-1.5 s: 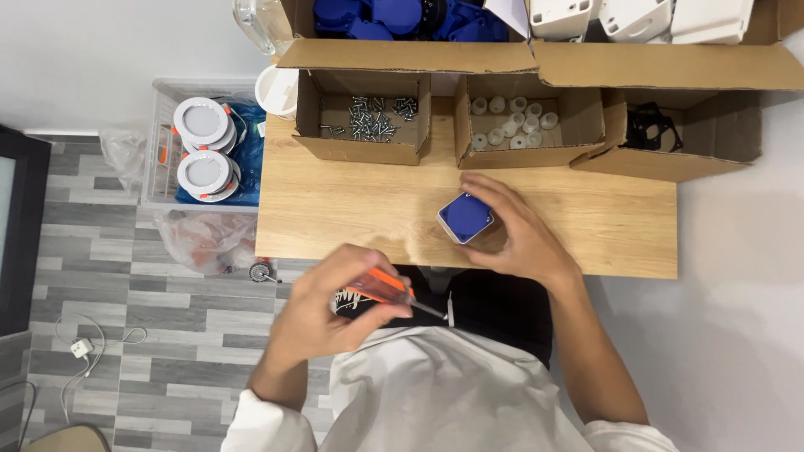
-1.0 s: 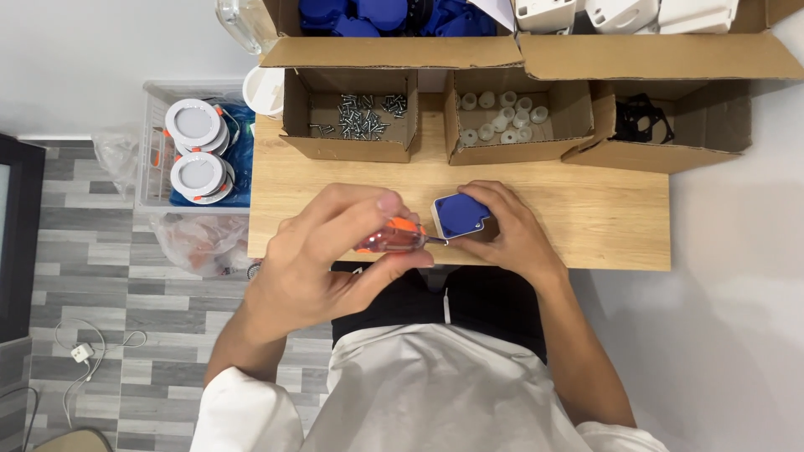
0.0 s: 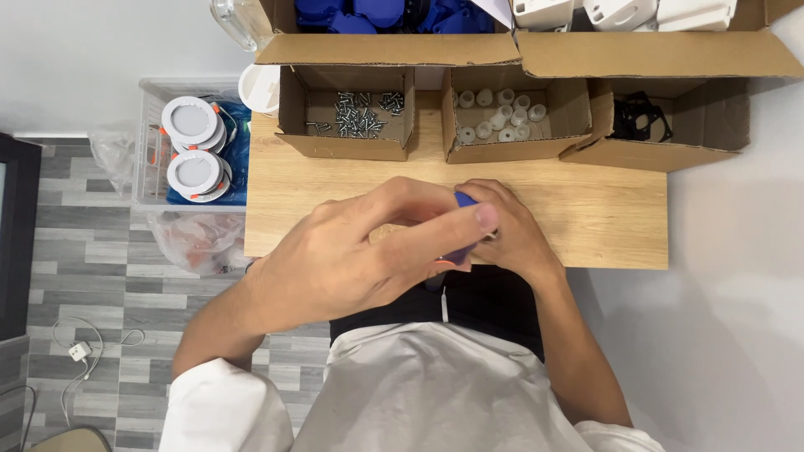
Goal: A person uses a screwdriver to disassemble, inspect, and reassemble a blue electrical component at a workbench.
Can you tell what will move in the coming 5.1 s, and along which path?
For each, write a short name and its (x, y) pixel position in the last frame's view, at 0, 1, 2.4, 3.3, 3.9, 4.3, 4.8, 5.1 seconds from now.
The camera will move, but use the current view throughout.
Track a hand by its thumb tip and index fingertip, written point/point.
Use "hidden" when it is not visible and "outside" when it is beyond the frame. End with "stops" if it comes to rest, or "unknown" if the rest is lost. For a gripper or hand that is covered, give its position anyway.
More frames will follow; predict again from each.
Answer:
left hand: (448, 246)/(477, 218) (449, 246)/(482, 224) (448, 235)/(483, 261) (455, 225)/(515, 245) (429, 204)/(491, 224) (483, 237)/(505, 252) (485, 207)/(449, 208) (443, 226)/(502, 235)
right hand: (455, 245)/(459, 190) (454, 249)/(459, 190) (462, 218)/(475, 225) (460, 225)/(456, 202) (456, 227)/(455, 213) (447, 228)/(449, 205) (457, 234)/(457, 204) (454, 224)/(464, 218)

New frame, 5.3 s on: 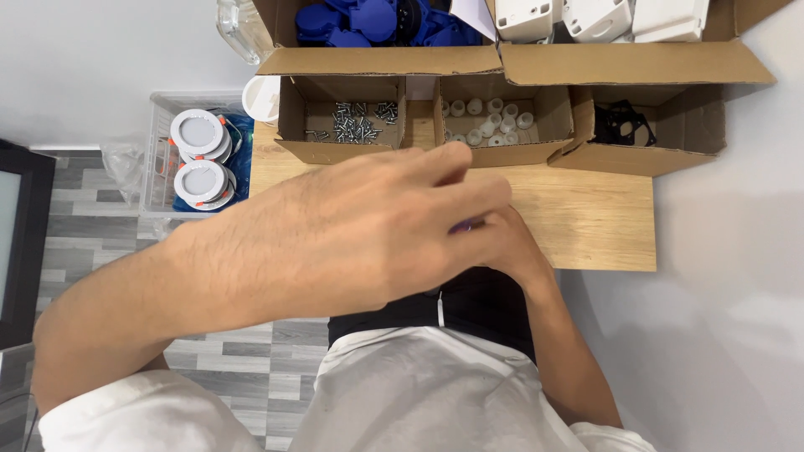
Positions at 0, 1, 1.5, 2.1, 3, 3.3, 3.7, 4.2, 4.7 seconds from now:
blue and white electrical socket: (462, 222) (462, 226) hidden hidden hidden hidden hidden hidden (447, 226)
left hand: (437, 215)/(485, 232) (421, 210)/(502, 237) (414, 197)/(433, 209) (444, 221)/(457, 241) (426, 216)/(463, 236) (432, 230)/(468, 252) (426, 211)/(456, 215) (438, 217)/(482, 245) (469, 246)/(487, 218)
right hand: (444, 230)/(450, 211) (442, 235)/(446, 195) (456, 229)/(450, 207) (454, 225)/(453, 208) (466, 227)/(471, 219) (466, 226)/(474, 220) (464, 230)/(475, 226) (466, 229)/(480, 228) (446, 231)/(470, 233)

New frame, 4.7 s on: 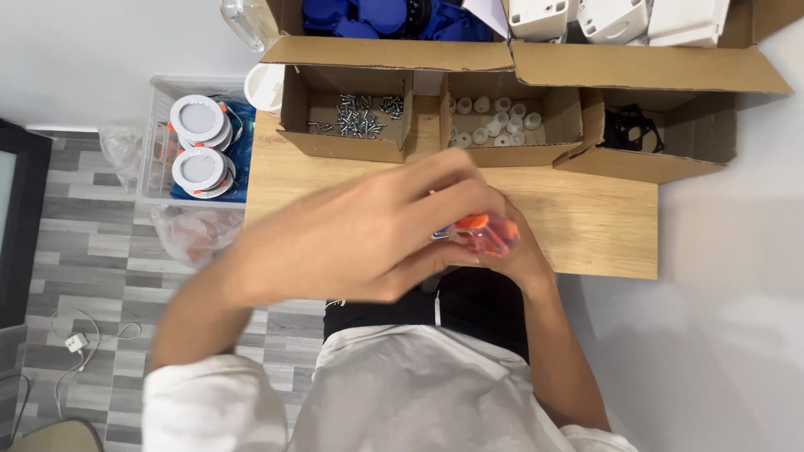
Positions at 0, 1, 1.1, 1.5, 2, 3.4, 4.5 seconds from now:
orange-handled screwdriver: (480, 234) (478, 245) (466, 249) (308, 170) (288, 81) (288, 99) (345, 225)
small metal screw: hidden hidden hidden hidden hidden (370, 81) (475, 214)
left hand: (480, 253)/(500, 224) (464, 246)/(505, 224) (442, 251)/(487, 230) (291, 180)/(112, 117) (279, 78)/(229, 50) (293, 98)/(232, 84) (310, 230)/(245, 213)
right hand: (449, 231)/(473, 234) (443, 257)/(449, 205) (448, 254)/(451, 201) (442, 247)/(454, 196) (441, 248)/(454, 197) (443, 247)/(455, 195) (466, 231)/(485, 201)

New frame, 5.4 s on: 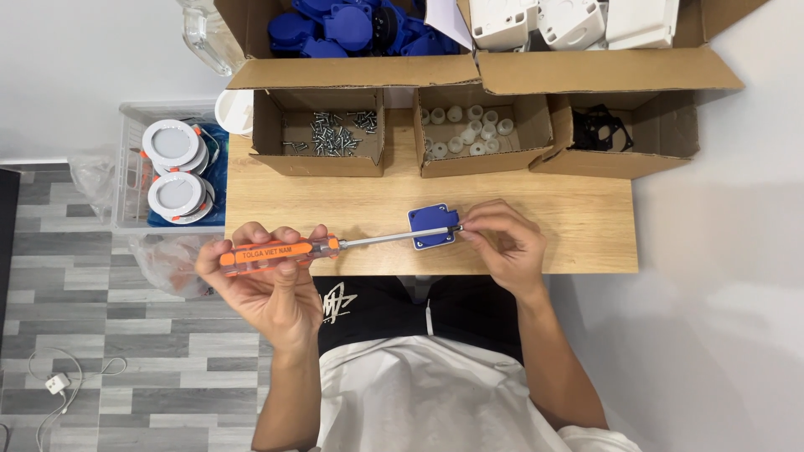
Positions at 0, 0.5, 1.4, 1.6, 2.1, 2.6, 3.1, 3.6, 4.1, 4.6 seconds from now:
orange-handled screwdriver: (324, 247) (330, 257) (268, 264) (293, 253) (347, 231) (401, 209) (412, 195) hidden hidden hidden
blue and white electrical socket: (433, 227) (433, 227) (434, 230) (435, 231) (435, 232) (436, 233) (437, 235) (444, 227) (441, 241) (442, 244)
small metal screw: (460, 227) (456, 233) (392, 239) (395, 240) (398, 238) hidden hidden hidden hidden hidden
left hand: (287, 253)/(219, 241) (320, 276)/(217, 254) (286, 282)/(145, 267) (326, 272)/(206, 237) (378, 255)/(319, 192) (403, 219)/(431, 182) (445, 200)/(392, 171) (358, 227)/(464, 256) (402, 197)/(394, 195) (420, 249)/(433, 263)
right hand: (460, 229)/(464, 224) (459, 232)/(461, 229) (428, 256)/(424, 211) (432, 258)/(424, 211) (432, 258)/(424, 212) (436, 259)/(427, 213) (436, 260)/(425, 212) (430, 259)/(430, 214) (434, 257)/(425, 223) (427, 257)/(430, 213)

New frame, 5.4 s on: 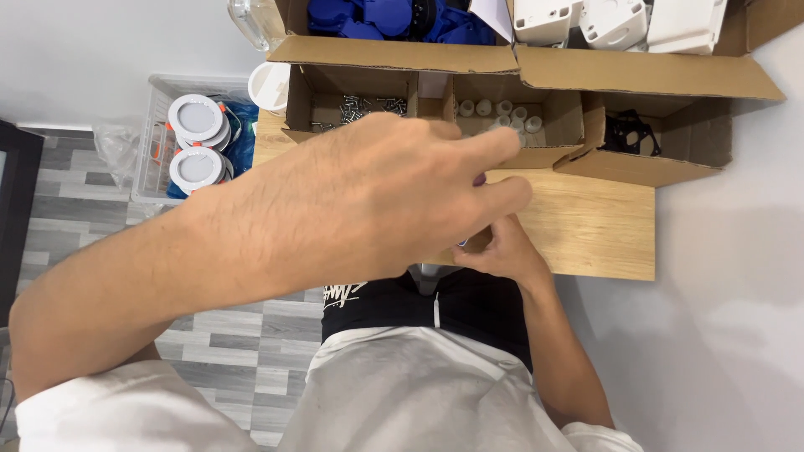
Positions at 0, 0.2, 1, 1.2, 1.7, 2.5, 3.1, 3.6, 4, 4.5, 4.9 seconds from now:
left hand: (432, 204)/(473, 203) (455, 208)/(465, 235) (437, 200)/(474, 214) (441, 213)/(470, 236) (453, 181)/(438, 173) (454, 190)/(470, 161) (454, 221)/(456, 237) (449, 199)/(450, 199) (468, 229)/(471, 193) (427, 212)/(444, 241) (417, 211)/(396, 244)
right hand: (452, 244)/(461, 214) (451, 246)/(459, 210) (451, 248)/(457, 225) (450, 250)/(456, 226) (451, 246)/(453, 198) (453, 248)/(453, 197) (451, 242)/(458, 223) (448, 242)/(456, 208) (450, 239)/(453, 203) (447, 245)/(459, 233) (455, 244)/(442, 225)

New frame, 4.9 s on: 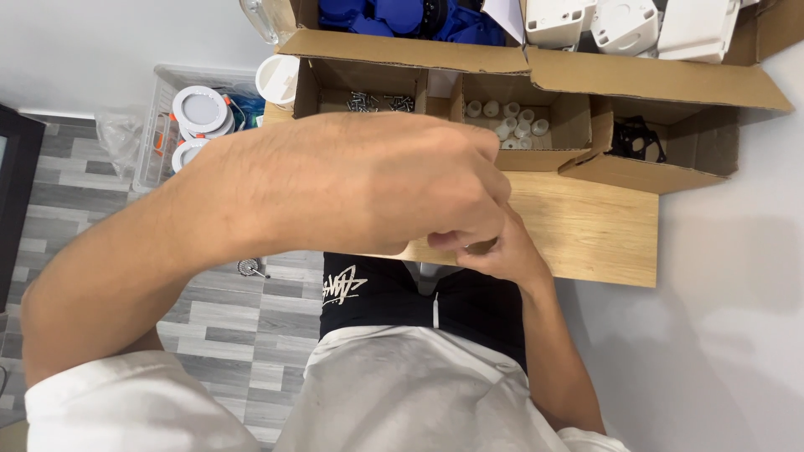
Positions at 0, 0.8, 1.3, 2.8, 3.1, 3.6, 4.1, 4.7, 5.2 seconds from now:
orange-handled screwdriver: hidden (326, 189) (359, 193) (377, 189) stops
blue and white electrical socket: (461, 230) (461, 217) (460, 222) (458, 216) (456, 211) (455, 211) (456, 214) stops
left hand: (431, 210)/(410, 242) (304, 212)/(292, 194) (336, 208)/(317, 198) (449, 238)/(441, 178) (449, 246)/(442, 185) (451, 240)/(441, 185) (446, 238)/(437, 178) (448, 247)/(439, 182) (451, 243)/(447, 197)
right hand: (460, 245)/(448, 226) (444, 249)/(461, 183) (447, 243)/(466, 188) (462, 237)/(469, 190) (462, 242)/(473, 180) (456, 240)/(476, 179) (460, 241)/(476, 187) (458, 246)/(475, 188) (469, 237)/(470, 187)

